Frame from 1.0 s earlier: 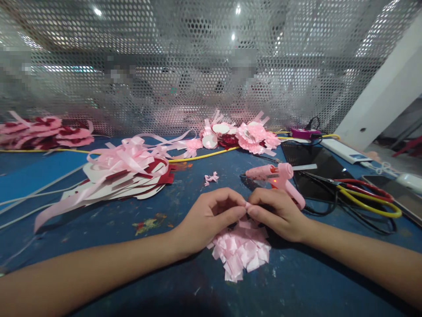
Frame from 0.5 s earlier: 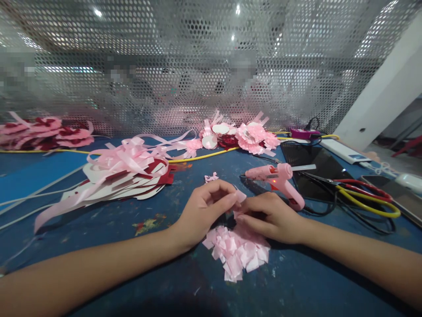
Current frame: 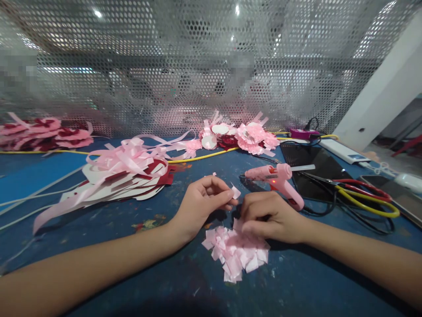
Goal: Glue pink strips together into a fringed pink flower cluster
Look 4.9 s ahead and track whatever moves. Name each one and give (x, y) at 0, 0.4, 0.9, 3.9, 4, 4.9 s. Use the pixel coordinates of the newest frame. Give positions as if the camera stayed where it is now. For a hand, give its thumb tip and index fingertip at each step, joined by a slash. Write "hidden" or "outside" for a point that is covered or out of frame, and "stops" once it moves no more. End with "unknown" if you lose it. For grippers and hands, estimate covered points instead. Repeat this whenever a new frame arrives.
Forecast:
small pink ribbon piece: (235, 193) (240, 208) (241, 208) (227, 186) (227, 188) (247, 215)
left hand: (237, 194)/(229, 194) (240, 211)/(241, 207) (243, 208)/(234, 192) (228, 187)/(218, 177) (229, 188)/(218, 177) (249, 218)/(235, 196)
right hand: (240, 231)/(252, 236) (236, 212)/(247, 215) (238, 209)/(247, 215) (303, 160)/(305, 152) unknown

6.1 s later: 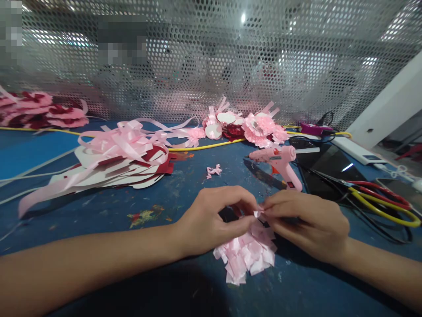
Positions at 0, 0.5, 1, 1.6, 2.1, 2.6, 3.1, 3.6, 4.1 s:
small pink ribbon piece: (258, 211) (259, 211) (257, 216) (262, 212) (262, 212) (252, 202) (244, 191) (213, 162) hidden
left hand: (253, 218)/(258, 215) (252, 213)/(259, 219) (252, 218)/(253, 211) (249, 233)/(257, 238) (255, 234)/(256, 238) (248, 208)/(254, 184) (249, 201)/(249, 185) (217, 153)/(213, 167) (227, 179)/(230, 174)
right hand: (268, 217)/(268, 223) (269, 218)/(282, 219) (265, 222)/(278, 230) (267, 242)/(264, 251) (263, 230)/(265, 241) (260, 201)/(270, 193) (260, 201)/(269, 198) (262, 208)/(268, 210) (259, 210)/(266, 214)

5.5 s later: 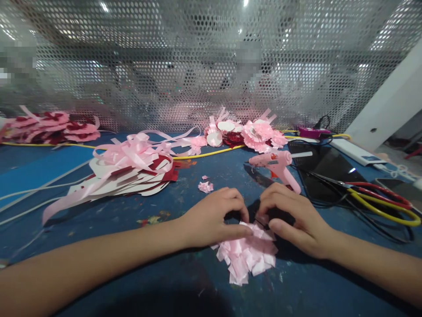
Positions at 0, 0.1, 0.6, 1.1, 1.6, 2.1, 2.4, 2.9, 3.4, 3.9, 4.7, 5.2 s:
pink hot glue gun: (275, 162) (275, 162) (276, 161) (294, 161) (288, 183) (278, 207) (274, 208) (272, 207) (270, 174) (274, 167) stops
small pink ribbon piece: (247, 226) (250, 228) (246, 209) (237, 196) (231, 181) (229, 179) (229, 181) (230, 181) (233, 182) (241, 198) (252, 212) (256, 211)
left hand: (253, 235)/(249, 227) (251, 233)/(246, 229) (246, 207)/(246, 207) (242, 198)/(237, 186) (233, 180)/(230, 171) (230, 178)/(220, 169) (231, 178)/(221, 170) (230, 179)/(221, 170) (232, 180)/(224, 172) (242, 195)/(234, 187) (252, 209)/(241, 197) (253, 217)/(251, 211)
right hand: (266, 221)/(263, 219) (282, 209)/(276, 209) (269, 175)/(274, 178) (279, 171)/(279, 170) (273, 189)/(275, 180) (275, 202)/(271, 201) (274, 199)/(272, 203) (273, 199)/(273, 205) (278, 177)/(287, 165) (279, 193)/(288, 201) (262, 220)/(259, 222) (265, 217)/(261, 221)

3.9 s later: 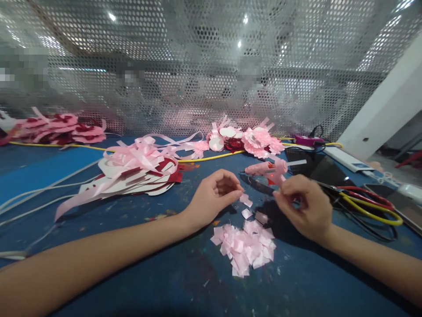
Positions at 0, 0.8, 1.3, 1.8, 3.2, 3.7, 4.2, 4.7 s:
small pink ribbon piece: (243, 197) (253, 210) (256, 208) (257, 206) (254, 216) (255, 216) (253, 207) hidden
left hand: (244, 194)/(237, 187) (254, 206)/(244, 196) (254, 214)/(253, 208) (253, 210)/(254, 211) (248, 218)/(254, 209) (249, 218)/(256, 212) (252, 208)/(255, 207) (228, 174)/(224, 178)
right hand: (277, 193)/(285, 200) (262, 216)/(259, 218) (265, 214)/(261, 217) (262, 213)/(261, 216) (259, 220)/(265, 212) (260, 216)/(264, 208) (260, 211)/(268, 204) (264, 207)/(271, 212)

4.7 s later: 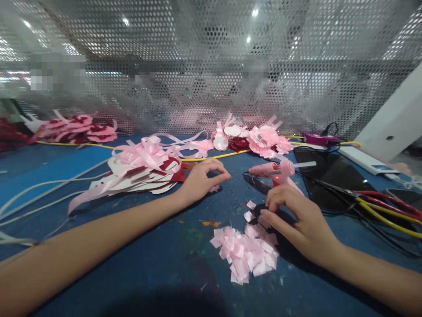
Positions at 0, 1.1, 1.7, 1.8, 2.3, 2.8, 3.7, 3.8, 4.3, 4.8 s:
left hand: (229, 174)/(226, 178) (250, 212)/(251, 209) (243, 198)/(249, 200) (243, 200)/(248, 202) (242, 207)/(243, 210) (240, 200)/(237, 204) (242, 197)/(239, 201) (241, 196)/(239, 199) (243, 194)/(243, 197) (242, 204)/(243, 203)
right hand: (266, 211)/(274, 216) (266, 242)/(243, 212) (267, 240)/(244, 199) (268, 241)/(245, 201) (267, 246)/(242, 208) (260, 252)/(240, 200) (259, 250)/(243, 201) (260, 250)/(243, 201) (261, 242)/(244, 198) (259, 232)/(239, 209)

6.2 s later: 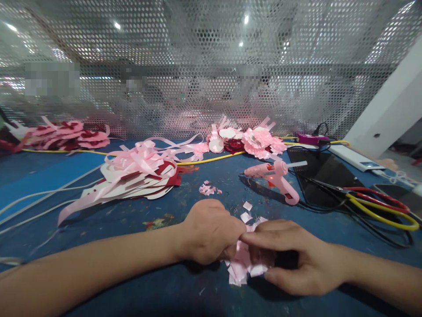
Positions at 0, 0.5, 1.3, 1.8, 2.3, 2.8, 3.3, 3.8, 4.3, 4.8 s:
small pink ribbon piece: hidden hidden hidden hidden hidden hidden (251, 235) (257, 212) (258, 209) (255, 213)
left hand: (245, 241)/(235, 240) (245, 276)/(236, 267) (241, 247)/(243, 258) (238, 202)/(248, 202) (235, 206)/(238, 208) (240, 198)/(238, 201) (240, 196)/(241, 210) (242, 212)/(249, 213) (244, 204)/(246, 215) (251, 217)/(241, 219)
right hand: (269, 280)/(238, 240) outside/(238, 270) (262, 268)/(232, 257) (261, 243)/(240, 208) (258, 240)/(236, 210) (250, 259)/(237, 234) (257, 237)/(252, 238) (262, 211)/(264, 217) (263, 206)/(262, 214) (259, 211)/(260, 217)

